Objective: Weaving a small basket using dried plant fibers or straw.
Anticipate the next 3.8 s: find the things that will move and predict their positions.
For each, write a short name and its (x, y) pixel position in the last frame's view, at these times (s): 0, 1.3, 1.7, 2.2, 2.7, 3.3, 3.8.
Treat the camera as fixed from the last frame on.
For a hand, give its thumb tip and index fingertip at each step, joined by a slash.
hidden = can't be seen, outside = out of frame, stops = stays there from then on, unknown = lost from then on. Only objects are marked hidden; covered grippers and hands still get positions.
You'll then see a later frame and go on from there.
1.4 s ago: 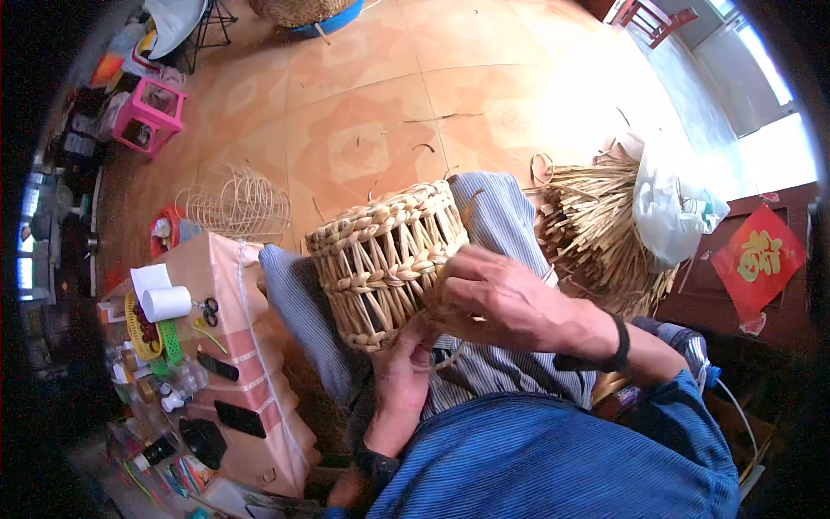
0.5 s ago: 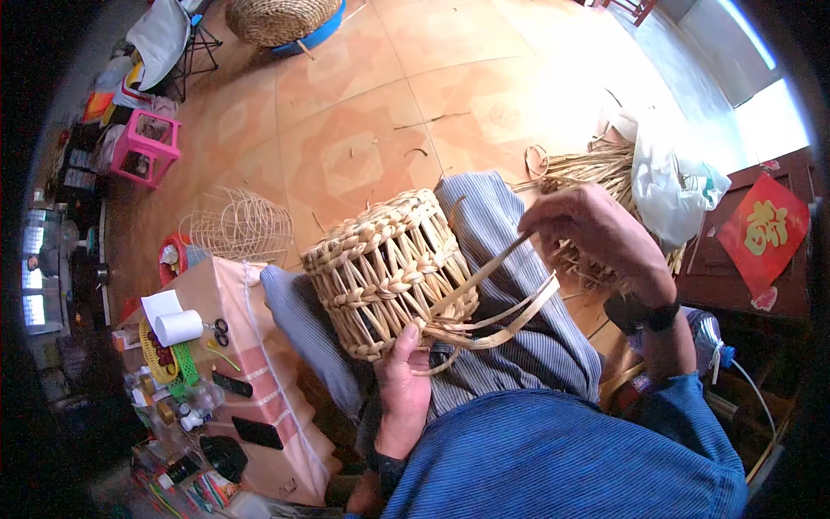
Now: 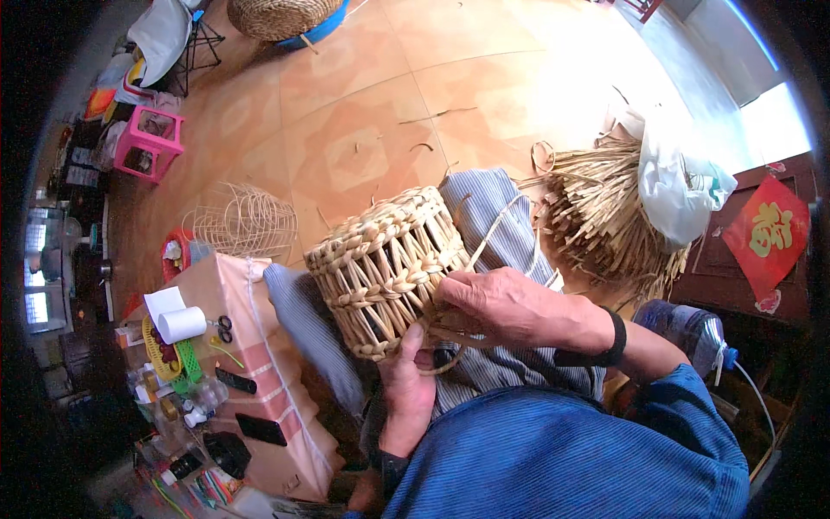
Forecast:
left hand: (415, 328)/(394, 301) (420, 338)/(404, 321) (387, 332)/(389, 308) (400, 337)/(404, 306) (419, 331)/(404, 301) (416, 342)/(404, 299) (422, 324)/(442, 294)
right hand: (454, 330)/(457, 305) (469, 344)/(462, 327) (459, 334)/(456, 321) (463, 356)/(465, 325) (465, 345)/(464, 331) (463, 309)/(465, 297) (447, 309)/(443, 294)

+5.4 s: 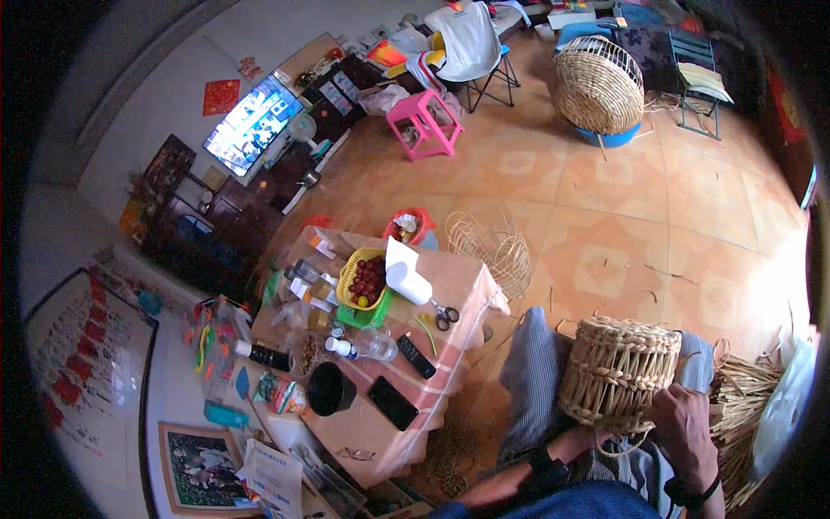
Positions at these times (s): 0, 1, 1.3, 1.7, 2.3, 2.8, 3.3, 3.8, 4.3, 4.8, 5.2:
right hand: (660, 411)/(666, 408) (653, 409)/(659, 406) (654, 410)/(659, 410) (655, 404)/(659, 403) (651, 408)/(658, 407) (652, 405)/(659, 405) (649, 407)/(656, 406) (649, 426)/(656, 410) (639, 436)/(641, 426) (644, 417)/(647, 405) (640, 421)/(649, 403)

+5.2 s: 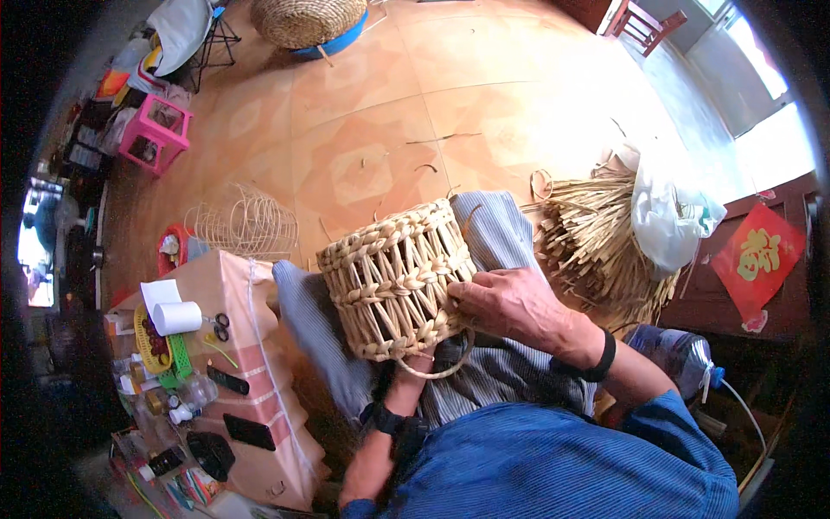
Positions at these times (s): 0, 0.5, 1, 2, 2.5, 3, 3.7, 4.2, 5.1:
small woven straw basket: (396, 280) (404, 283) (402, 281) (411, 277) (413, 269) (410, 271) (395, 281) (396, 269) (393, 271)
left hand: (440, 322)/(428, 292) (457, 354)/(452, 313) (448, 353)/(460, 307) (459, 359)/(464, 328) (448, 348)/(451, 333) (441, 351)/(447, 339) (409, 378)/(406, 367) (430, 335)/(432, 304) (424, 318)/(426, 307)
right hand: (464, 318)/(461, 294) (471, 314)/(477, 300) (470, 306)/(481, 296) (476, 320)/(490, 313) (464, 312)/(472, 305) (468, 324)/(476, 312) (636, 279)/(642, 274) (463, 316)/(472, 295) (450, 313)/(450, 291)

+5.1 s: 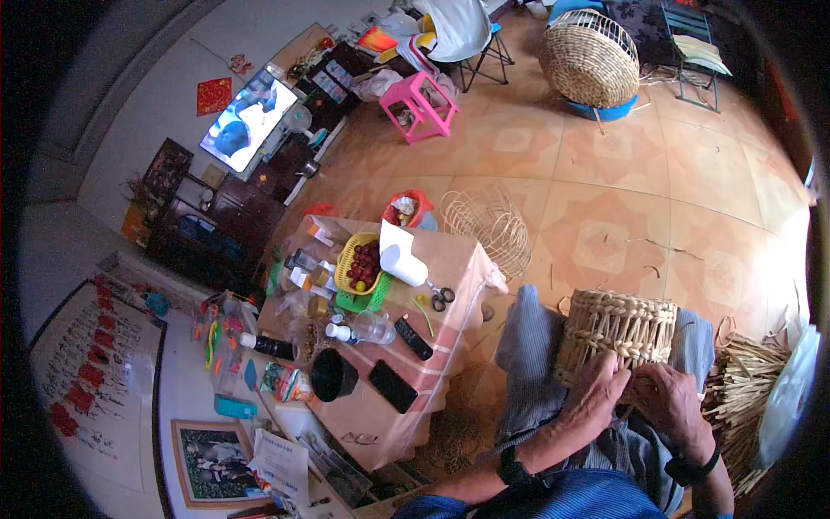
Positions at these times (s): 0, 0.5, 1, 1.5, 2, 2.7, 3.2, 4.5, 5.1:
left hand: (613, 387)/(619, 380) (617, 388)/(623, 379) (622, 386)/(628, 376) (627, 385)/(628, 376) (621, 393)/(621, 379) (615, 400)/(624, 383) (615, 402)/(621, 389) (615, 409)/(632, 386) (615, 395)/(626, 384)
right hand: (634, 393)/(644, 377) (632, 395)/(637, 395) (642, 395)/(640, 389) (643, 389)/(653, 392) (638, 398)/(649, 394) (633, 404)/(652, 406) (654, 409)/(663, 408) (638, 442)/(647, 443) (676, 396)/(664, 418)

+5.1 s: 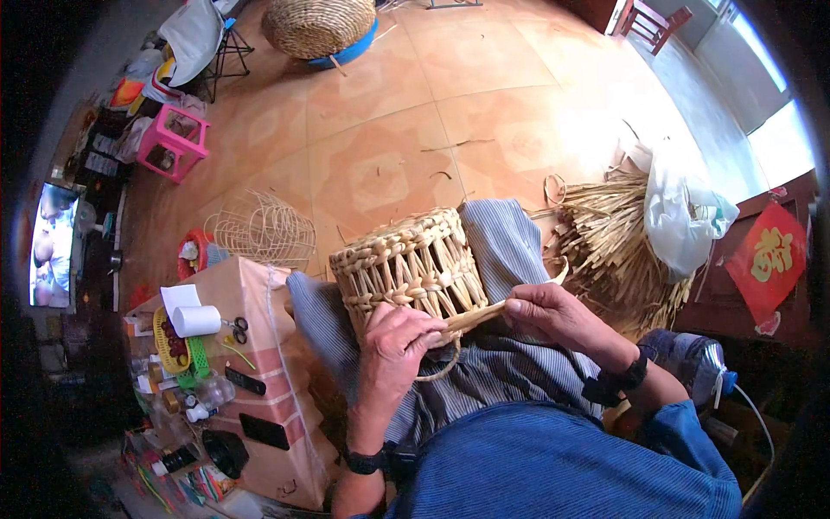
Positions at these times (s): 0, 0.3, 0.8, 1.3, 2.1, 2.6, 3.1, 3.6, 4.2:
left hand: (436, 335)/(439, 319) (427, 331)/(431, 321) (432, 335)/(437, 322) (429, 333)/(427, 321) (452, 331)/(440, 326) (458, 316)/(445, 311) (459, 328)/(449, 297) (467, 338)/(456, 330) (434, 394)/(445, 391)
right hand: (508, 301)/(511, 328) (509, 294)/(510, 324) (507, 303)/(493, 284) (489, 280)/(478, 269) (485, 267)/(484, 258) (468, 295)/(467, 293) (461, 285)/(462, 278) (456, 287)/(457, 283) (469, 307)/(457, 289)

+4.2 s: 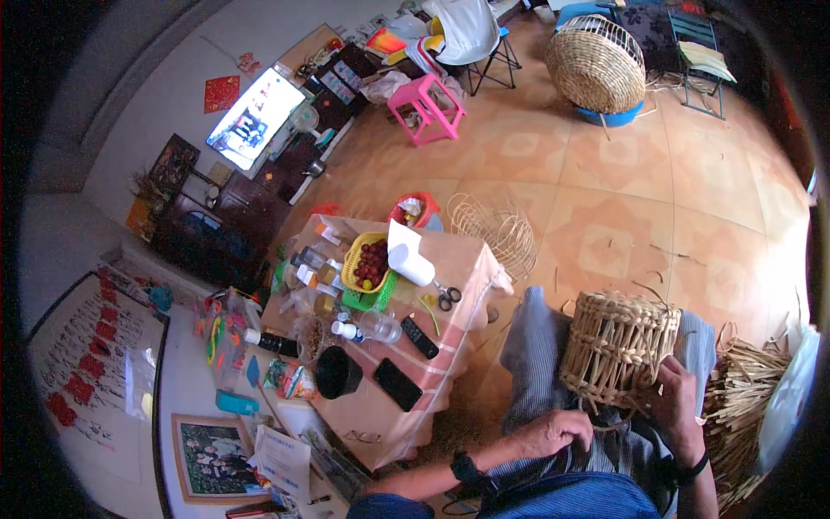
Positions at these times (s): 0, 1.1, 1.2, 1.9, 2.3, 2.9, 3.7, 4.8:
left hand: (575, 443)/(585, 445) (595, 403)/(610, 385) (598, 398)/(612, 383) (624, 387)/(640, 374) (620, 387)/(636, 375) (619, 387)/(637, 375) (616, 394)/(632, 378) (600, 417)/(611, 375)
right hand: (646, 391)/(650, 372) (656, 379)/(668, 376) (656, 378)/(667, 375) (657, 374)/(661, 364) (656, 368)/(662, 362) (657, 375)/(663, 358) (667, 377)/(671, 379) (678, 388)/(670, 399)

